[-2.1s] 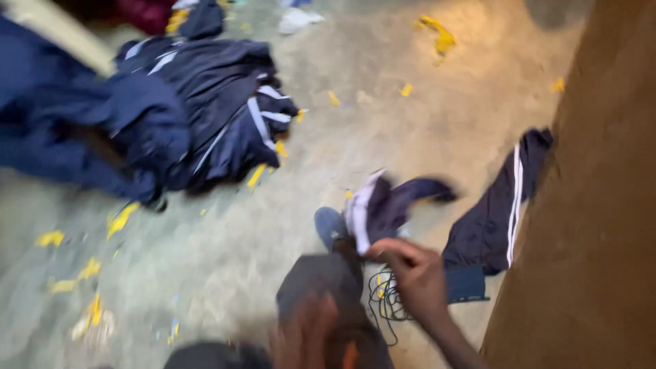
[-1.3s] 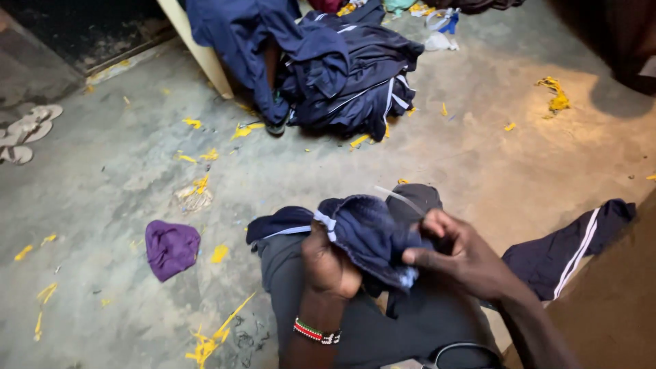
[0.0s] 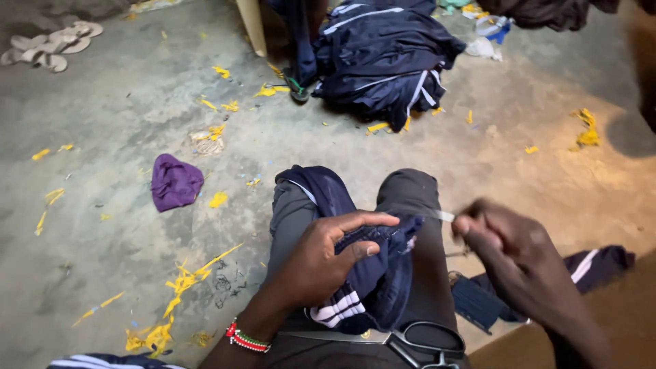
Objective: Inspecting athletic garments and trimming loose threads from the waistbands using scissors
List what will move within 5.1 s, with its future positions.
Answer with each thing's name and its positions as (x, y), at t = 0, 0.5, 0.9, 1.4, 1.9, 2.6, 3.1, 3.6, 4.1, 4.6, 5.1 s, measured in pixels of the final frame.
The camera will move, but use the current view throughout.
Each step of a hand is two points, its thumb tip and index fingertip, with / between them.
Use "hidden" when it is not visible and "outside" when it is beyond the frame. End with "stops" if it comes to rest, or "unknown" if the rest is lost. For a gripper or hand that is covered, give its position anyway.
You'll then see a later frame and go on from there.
navy track pants with white stripes: (364, 266) (363, 270) (362, 280) (385, 276) (383, 252) (395, 257) (395, 250) (410, 256) (390, 247) (396, 263) (411, 250)
thin metal threading needle: (439, 214) (413, 238) (425, 254) hidden hidden hidden hidden hidden hidden hidden hidden
left hand: (374, 247)/(396, 224) (380, 250)/(402, 225) (398, 265)/(412, 245) (386, 247)/(381, 249) (355, 235)/(364, 225) (400, 238)/(397, 236) (383, 231)/(334, 243) (399, 236)/(398, 232) (343, 240)/(362, 225) (405, 240)/(376, 260) (384, 212)/(353, 240)
right hand: (461, 225)/(463, 250) (445, 248)/(487, 274) (402, 255)/(421, 259) (404, 228)/(409, 231) (425, 212)/(434, 235) (411, 222)/(423, 227) (458, 229)/(466, 254) (453, 213)/(458, 240) (421, 226)/(426, 226) (438, 220)/(413, 244) (473, 236)/(475, 229)

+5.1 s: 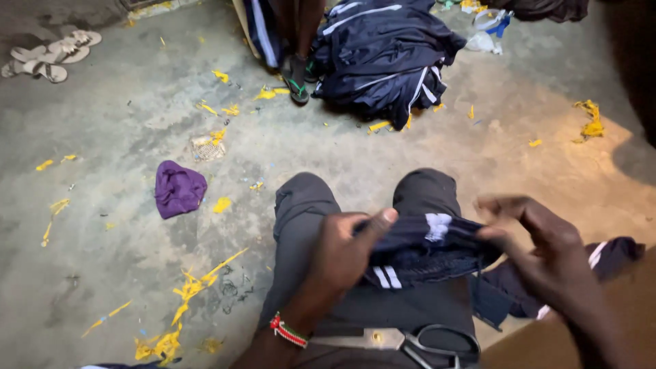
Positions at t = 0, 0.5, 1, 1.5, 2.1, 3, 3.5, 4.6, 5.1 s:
navy track pants with white stripes: (422, 251) (417, 272) (413, 269) (410, 273) (407, 263) (414, 247) (414, 263) (399, 238) (407, 267)
left hand: (393, 213)/(363, 243) (414, 240)/(416, 240) (412, 237)/(410, 234) (409, 246)/(407, 240) (389, 242)/(394, 232) (374, 230)/(377, 241) (395, 247)/(366, 283) (347, 209)/(355, 210) (397, 228)/(396, 227)
right hand: (484, 234)/(486, 227) (426, 247)/(429, 249) (407, 242)/(405, 227) (426, 237)/(412, 206) (431, 226)/(439, 238) (511, 217)/(515, 226) (465, 209)/(464, 204) (439, 218)/(450, 215) (395, 238)/(394, 213)

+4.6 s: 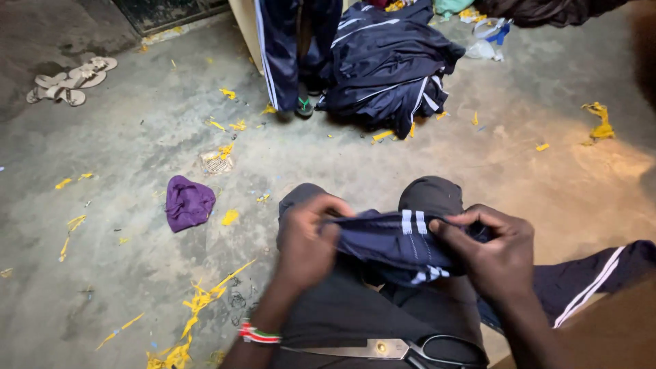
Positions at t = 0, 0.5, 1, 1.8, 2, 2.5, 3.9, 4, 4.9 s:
navy track pants with white stripes: (395, 246) (403, 275) (397, 284) (418, 256) (408, 274) (430, 247) (413, 254) (403, 239) (399, 297)
thin metal threading needle: hidden hidden hidden hidden hidden hidden (393, 221) (385, 213) (440, 236)
left hand: (341, 218)/(350, 219) (392, 235)/(391, 235) (397, 250)/(394, 255) (387, 251)/(381, 265) (389, 250)/(388, 262) (424, 258)/(403, 298) (391, 229)/(378, 205) (413, 239)/(377, 197) (415, 246)/(423, 245)
right hand: (435, 225)/(445, 222) (390, 246)/(389, 221) (412, 234)/(427, 246) (502, 217)/(486, 221) (415, 265)/(443, 241) (502, 236)/(496, 198) (433, 220)/(444, 238) (438, 219)/(433, 237) (415, 246)/(393, 225)

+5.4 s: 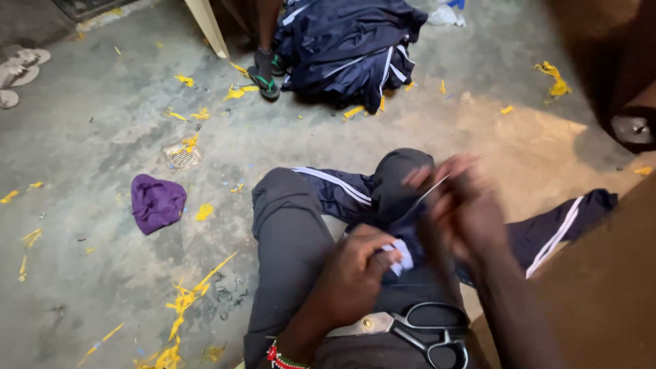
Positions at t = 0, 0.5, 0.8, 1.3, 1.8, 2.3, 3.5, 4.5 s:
navy track pants with white stripes: (400, 246) (387, 249) (276, 238) (359, 243) (363, 232) (278, 218) (262, 273) (165, 247)
black-handled tailor scissors: (381, 323) (381, 323) (381, 323) (381, 323) (381, 323) (381, 323) (381, 323) (399, 288)
thin metal threading needle: (436, 186) (506, 156) (502, 157) (492, 161) (480, 165) hidden hidden hidden
dark drawstring cord: hidden (461, 195) (416, 266) (389, 241) (350, 205) hidden hidden (241, 234)
left hand: (399, 252)/(403, 260) (390, 274)/(366, 303) (192, 213)/(201, 226) (360, 251)/(377, 244) (318, 217)/(326, 213) (281, 185)/(264, 190) (258, 215)/(249, 232) (237, 272)/(249, 278)
right hand: (451, 165)/(453, 179) (505, 146)/(535, 137) (532, 193)/(551, 206) (415, 234)/(426, 215) (451, 212)/(483, 197) (359, 199)/(371, 177) (445, 182)/(423, 167) (445, 255)/(460, 260)

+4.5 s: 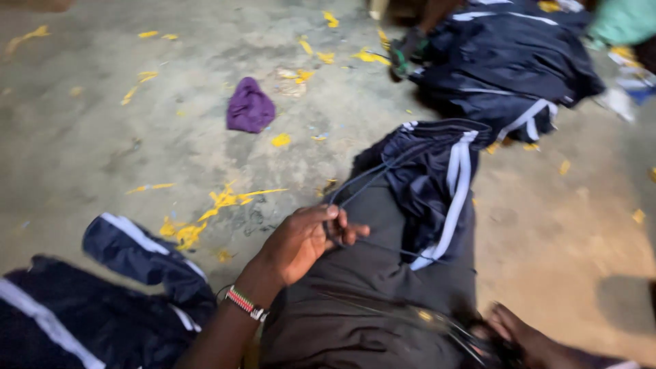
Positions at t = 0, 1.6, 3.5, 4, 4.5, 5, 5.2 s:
black-handled tailor scissors: (433, 320) (525, 358) stops
thin metal threading needle: hidden (542, 288) hidden (636, 311) (525, 313) (513, 304) (501, 323)
dark drawstring cord: (359, 184) hidden (532, 299) (576, 293) (629, 286) (561, 286) (536, 286)
left hand: (335, 214)/(340, 225) (467, 265)/(479, 270) (303, 230)/(310, 224) (545, 349)/(544, 355) (502, 314)/(508, 316) (511, 278)/(514, 275) (517, 290)/(517, 282)
right hand: (490, 321)/(502, 336) (480, 320)/(490, 297) outside/(604, 258) (598, 314)/(601, 339) (647, 308)/(643, 312) (544, 297)/(528, 286) (544, 296)/(534, 293)

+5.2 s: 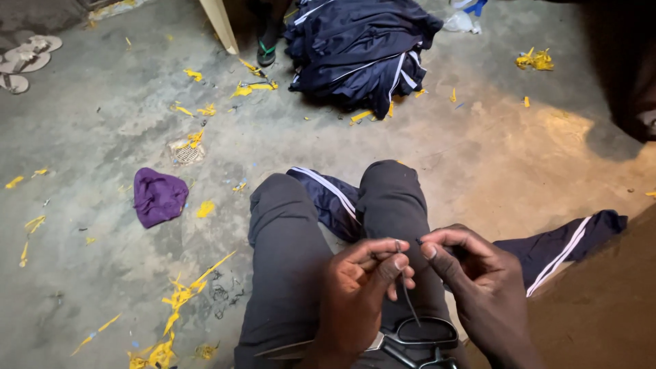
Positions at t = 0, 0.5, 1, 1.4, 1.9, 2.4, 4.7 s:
navy track pants with white stripes: (330, 202) (330, 202) (330, 202) (330, 202) (330, 202) (330, 202) (316, 190)
thin metal threading needle: (407, 292) (394, 303) (391, 310) (388, 316) hidden hidden hidden
dark drawstring cord: (419, 242) (408, 252) (408, 255) (405, 255) (424, 245) (448, 234) hidden
left hand: (403, 257)/(406, 247) (410, 264)/(404, 266) (411, 267)/(402, 272) (412, 265)/(404, 270) (405, 265)/(405, 263) (383, 244)/(386, 237) (368, 195)/(365, 198)
right hand: (426, 248)/(422, 248) (417, 257)/(416, 261) (414, 261)/(412, 269) (411, 259)/(409, 257) (408, 253)/(407, 261) (547, 225)/(539, 222) unknown

